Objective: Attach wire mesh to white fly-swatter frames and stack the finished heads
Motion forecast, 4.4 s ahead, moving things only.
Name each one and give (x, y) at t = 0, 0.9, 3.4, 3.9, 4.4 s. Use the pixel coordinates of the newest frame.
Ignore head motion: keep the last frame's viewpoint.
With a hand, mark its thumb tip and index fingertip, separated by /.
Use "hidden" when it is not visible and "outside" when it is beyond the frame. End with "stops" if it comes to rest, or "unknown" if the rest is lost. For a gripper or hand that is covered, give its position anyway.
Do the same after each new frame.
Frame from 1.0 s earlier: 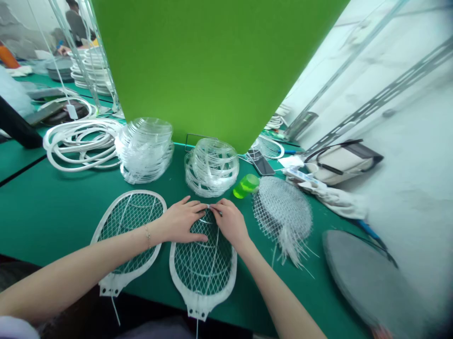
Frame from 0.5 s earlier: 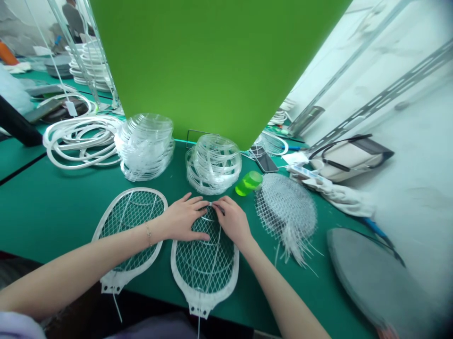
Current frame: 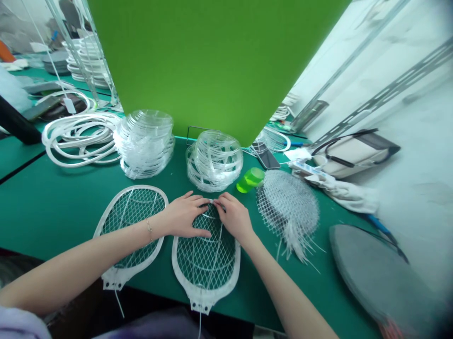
fine gray oval wire mesh with red lead: hidden hidden (401, 282) (429, 310) hidden
left hand: (212, 238)/(211, 209) (209, 282)/(217, 235) (171, 280)/(194, 267) (173, 281)/(196, 269) (172, 289)/(176, 219)
right hand: (216, 201)/(213, 206) (212, 303)/(211, 291) outside outside unknown

